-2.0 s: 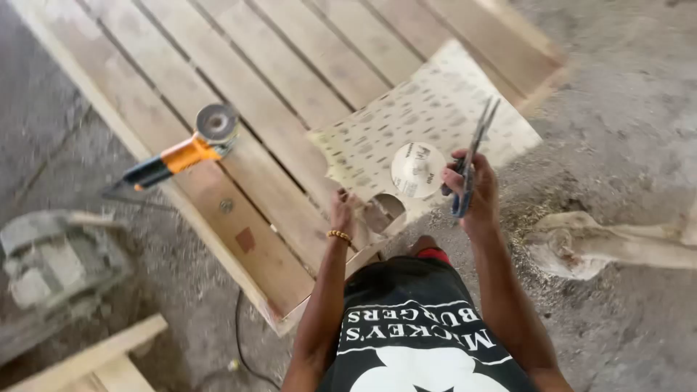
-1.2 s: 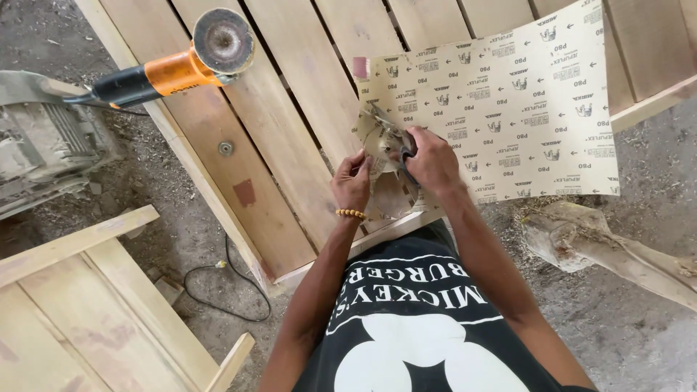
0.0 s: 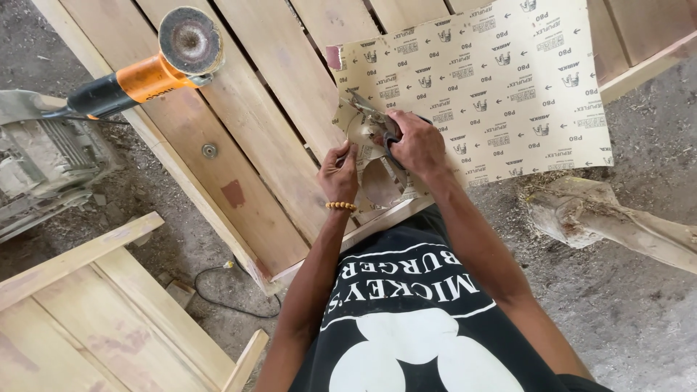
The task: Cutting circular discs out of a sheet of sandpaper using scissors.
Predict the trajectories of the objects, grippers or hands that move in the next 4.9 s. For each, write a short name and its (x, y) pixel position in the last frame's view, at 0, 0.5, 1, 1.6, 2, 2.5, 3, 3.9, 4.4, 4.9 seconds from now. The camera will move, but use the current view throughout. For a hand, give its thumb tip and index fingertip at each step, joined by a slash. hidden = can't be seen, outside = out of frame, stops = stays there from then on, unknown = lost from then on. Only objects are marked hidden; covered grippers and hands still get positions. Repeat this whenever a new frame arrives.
blue-handled scissors: (382, 121) (382, 125) (382, 124) (418, 151) (463, 170) (483, 177) (442, 168) (458, 192) (430, 171) (425, 191)
large sandpaper sheet: (474, 98) (474, 98) (474, 98) (479, 94) (470, 81) (443, 56) (450, 64) (401, 38) (396, 35) (379, 47)
round sandpaper disc: (369, 134) (369, 136) (369, 137) (377, 144) (380, 140) (404, 133) (406, 147) (401, 110) (403, 114) (377, 129)
left hand: (356, 144)/(350, 143) (356, 146)/(350, 144) (357, 148)/(346, 142) (362, 157)/(355, 150) (363, 154)/(354, 149) (390, 156)/(382, 161) (395, 195)/(398, 175) (377, 112)/(359, 134) (395, 147)/(379, 117) (370, 159)/(356, 130)
right hand: (389, 136)/(387, 116) (390, 141)/(387, 120) (392, 142)/(388, 120) (388, 167)/(410, 163) (436, 166)/(459, 153) (469, 164)/(469, 169) (421, 155)/(429, 153) (449, 181)/(429, 187) (425, 175)/(415, 178) (414, 190)/(412, 197)

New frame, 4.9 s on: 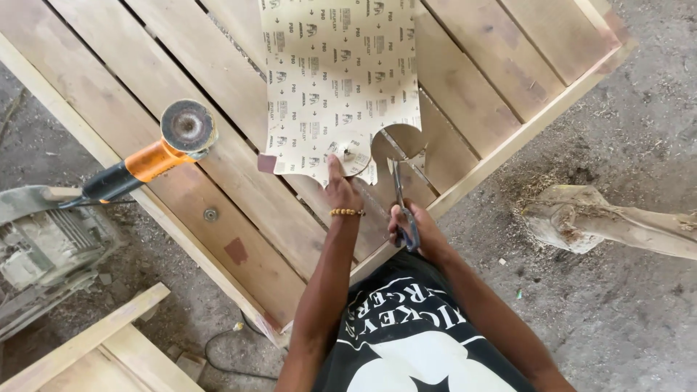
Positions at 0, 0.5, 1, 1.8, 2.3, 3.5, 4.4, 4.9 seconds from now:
blue-handled scissors: (401, 205) (387, 211) (384, 216) (392, 222) (394, 227) (401, 221) (407, 205) (409, 186)
large sandpaper sheet: (341, 78) (349, 107) (354, 131) (364, 149) (368, 148) (387, 148) (408, 125) (392, 83)
round sandpaper disc: (348, 154) (346, 179) (356, 199) (368, 212) (368, 213) (372, 216) (371, 202) (337, 184)
left hand: (347, 179)/(331, 154) (346, 194)/(331, 180) (355, 221)/(342, 200) (364, 234)/(352, 213) (362, 237)/(351, 211) (362, 231)/(356, 212) (343, 207)/(343, 192) (306, 186)/(321, 176)
right hand: (391, 205)/(390, 212) (376, 215)/(378, 221) (378, 224)/(380, 228) (379, 225)/(385, 224) (382, 238)/(389, 232) (393, 245)/(399, 227) (398, 238)/(397, 204) (405, 222)/(404, 187)

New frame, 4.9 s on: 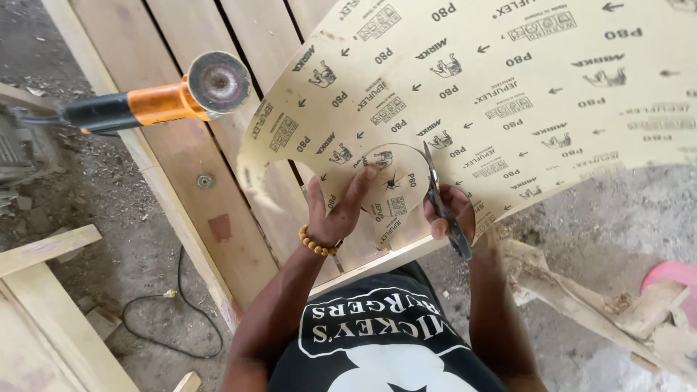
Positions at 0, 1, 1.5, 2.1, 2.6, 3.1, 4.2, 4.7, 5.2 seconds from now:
blue-handled scissors: (437, 196) (440, 259) (438, 248) (436, 238) (445, 232) (449, 221) (479, 196) (491, 199) (486, 196)
large sandpaper sheet: (479, 93) (456, 154) (451, 181) (458, 178) (477, 157) (514, 144) (612, 166) (633, 189) (640, 201)
round sandpaper disc: (392, 182) (369, 203) (367, 225) (380, 234) (388, 224) (411, 212) (440, 216) stops
left hand: (360, 175)/(374, 167) (324, 191)/(343, 194) (365, 212)/(352, 219) (371, 231)/(363, 228) (382, 211)/(362, 210) (397, 201)/(387, 195) (434, 201)/(423, 181) (446, 201)/(442, 181) (454, 196)/(444, 188)
right hand: (425, 231)/(428, 194) (465, 263)/(429, 277) (445, 246)/(434, 267) (441, 247)/(422, 243) (440, 258)/(432, 229) (444, 250)/(436, 217) (473, 229)/(472, 189) (481, 233)/(479, 196) (483, 231)/(474, 195)

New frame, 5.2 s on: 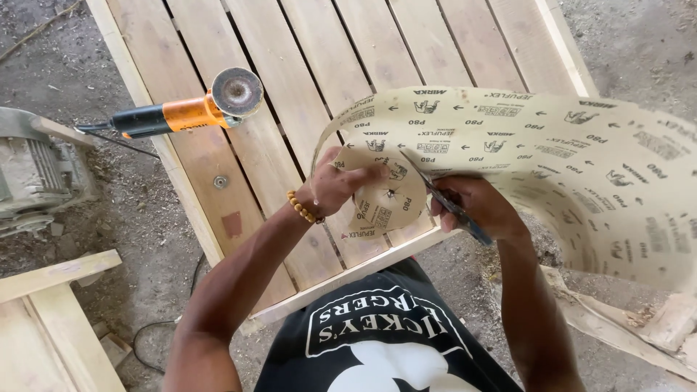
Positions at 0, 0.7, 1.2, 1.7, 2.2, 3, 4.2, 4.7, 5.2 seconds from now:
blue-handled scissors: (438, 194) (441, 192) (443, 193) (445, 194) (446, 195) (469, 204) (496, 141) (500, 184) (503, 152)
large sandpaper sheet: (534, 150) (543, 157) (545, 157) (541, 162) (540, 164) (503, 191) (507, 190) (513, 172) (508, 192)
round sandpaper disc: (391, 193) (395, 195) (394, 199) (393, 201) (394, 202) (377, 197) (421, 119) (433, 107) (450, 118)
left hand: (395, 166)/(389, 166) (390, 175)/(395, 168) (389, 180)/(396, 173) (396, 177)/(397, 182) (394, 174)/(397, 177) (382, 176)/(382, 179) (397, 115)/(424, 103) (407, 97)/(432, 80) (448, 104)/(443, 95)
right hand: (439, 225)/(429, 196) (442, 224)/(431, 194) (451, 227)/(436, 193) (448, 220)/(434, 194) (447, 228)/(433, 194) (454, 229)/(443, 218) (459, 142)/(474, 131) (560, 176)/(486, 170) (480, 181)/(480, 137)

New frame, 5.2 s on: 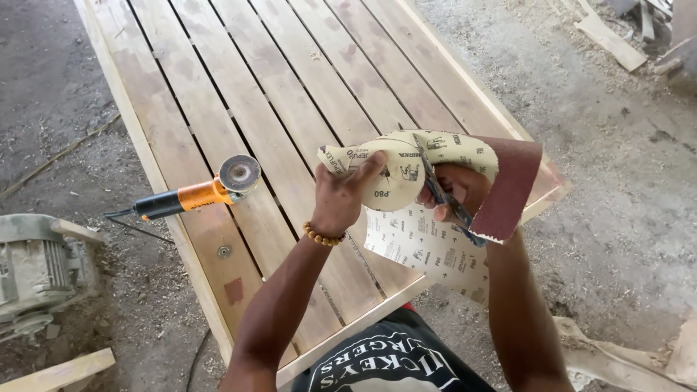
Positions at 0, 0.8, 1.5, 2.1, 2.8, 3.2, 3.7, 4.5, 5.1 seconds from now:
blue-handled scissors: (439, 194) (444, 190) (447, 188) (453, 182) (454, 182) (455, 181) (453, 192) (444, 182) (451, 181)
large sandpaper sheet: (446, 218) (439, 217) (424, 222) (415, 232) (399, 227) (391, 232) (378, 234) (378, 217) (378, 217)
round sandpaper disc: (390, 174) (392, 176) (396, 176) (399, 174) (409, 178) (406, 181) (404, 192) (393, 219) (391, 198)
left hand: (384, 164)/(383, 161) (379, 164)/(388, 157) (383, 158)/(394, 155) (389, 165)/(401, 158) (392, 171)/(408, 167) (391, 175)/(406, 167) (407, 176)/(399, 165) (405, 213)/(401, 199) (400, 188)/(392, 179)
right hand: (428, 217)/(422, 188) (425, 212)/(425, 168) (438, 217)/(432, 185) (442, 216)/(441, 185) (448, 219)/(447, 188) (452, 218)/(452, 189) (451, 228)/(455, 209) (418, 199)/(423, 175) (416, 190)/(433, 180)

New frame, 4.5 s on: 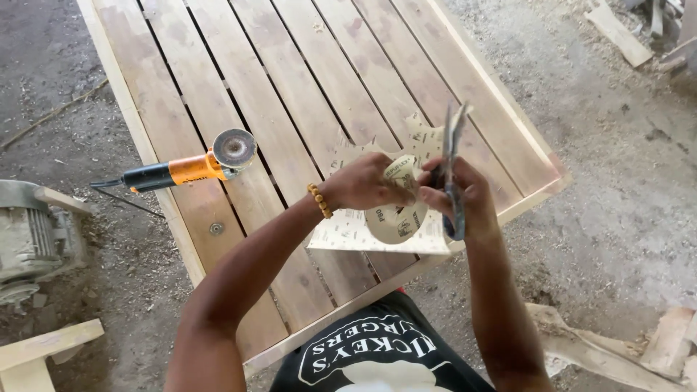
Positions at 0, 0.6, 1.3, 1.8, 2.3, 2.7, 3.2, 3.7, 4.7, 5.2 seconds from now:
blue-handled scissors: (450, 174) (457, 174) (426, 216) (426, 215) (426, 214) (430, 214) (432, 213) (435, 214) (466, 264) (515, 309)
round sandpaper disc: (396, 208) (396, 186) (389, 191) (388, 192) (386, 194) (387, 197) (388, 203) (388, 206) (427, 244) (481, 275)
left hand: (410, 202)/(405, 188) (408, 176)/(398, 166) (397, 181)/(385, 183) (398, 179)/(386, 183) (398, 183)/(387, 185) (403, 185)/(392, 184) (402, 197)/(397, 190) (404, 200)/(401, 194) (444, 246)/(439, 238) (496, 274)/(489, 265)
right hand: (423, 190)/(429, 166) (421, 180)/(439, 171) (416, 240)/(417, 217) (413, 240)/(415, 219) (409, 242)/(415, 214) (418, 247)/(422, 219) (426, 249)/(427, 219) (427, 248)/(429, 225) (447, 292)/(454, 268) (495, 294)/(506, 292)

